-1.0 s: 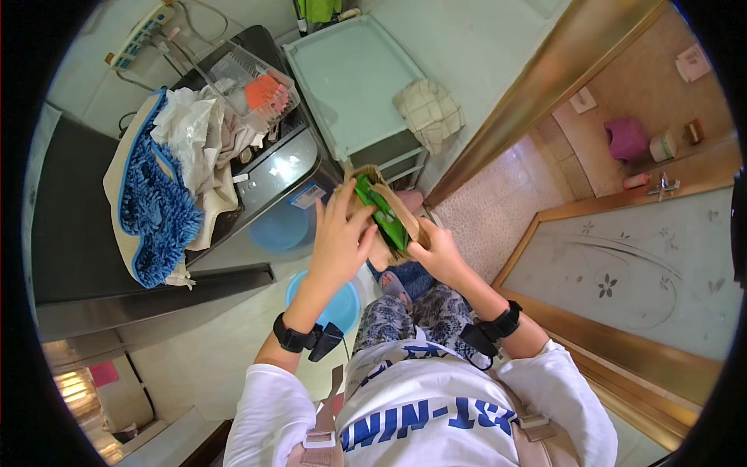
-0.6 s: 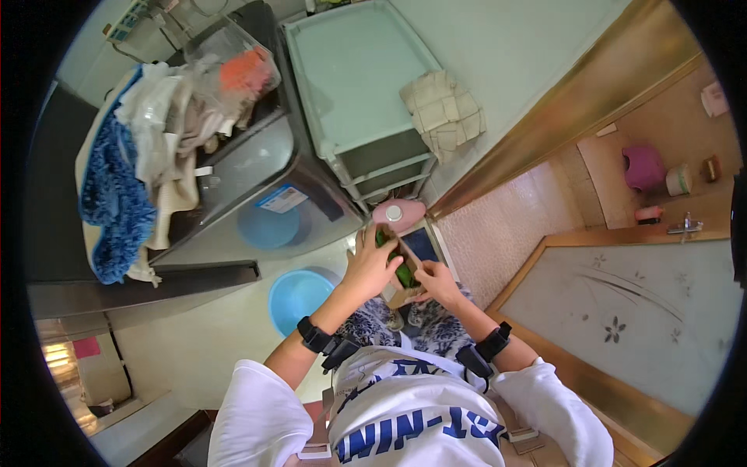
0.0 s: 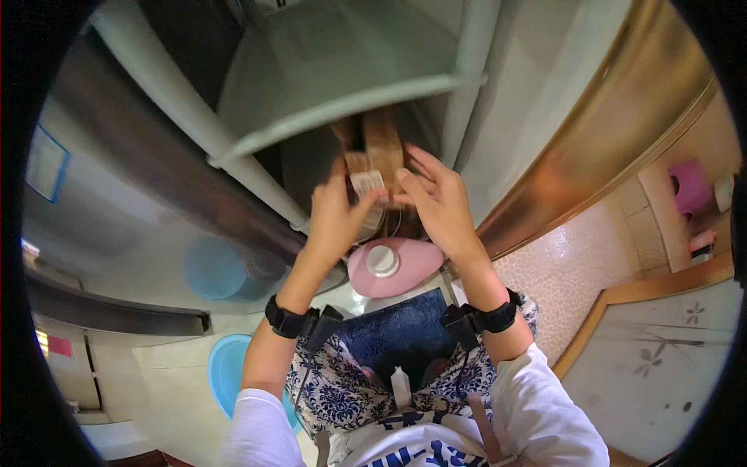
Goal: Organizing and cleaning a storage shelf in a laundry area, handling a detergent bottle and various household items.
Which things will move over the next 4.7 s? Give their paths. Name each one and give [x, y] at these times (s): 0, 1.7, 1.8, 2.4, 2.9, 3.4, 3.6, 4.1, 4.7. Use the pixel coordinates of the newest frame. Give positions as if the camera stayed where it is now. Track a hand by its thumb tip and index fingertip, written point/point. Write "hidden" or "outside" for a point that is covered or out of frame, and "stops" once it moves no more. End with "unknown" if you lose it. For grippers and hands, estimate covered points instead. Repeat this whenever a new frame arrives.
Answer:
small cardboard box with green packet: [373, 161] [427, 153] stops
clear plastic bin with orange item: hidden hidden hidden hidden hidden [265, 359] [309, 286] [349, 197] [328, 144]
right hand: [400, 177]/[405, 158] [544, 214]/[599, 186] [544, 216]/[599, 187] [541, 216]/[595, 187] [542, 221]/[597, 196] [543, 213]/[599, 190] [548, 212]/[601, 190] [544, 213]/[594, 189] [544, 211]/[596, 187]

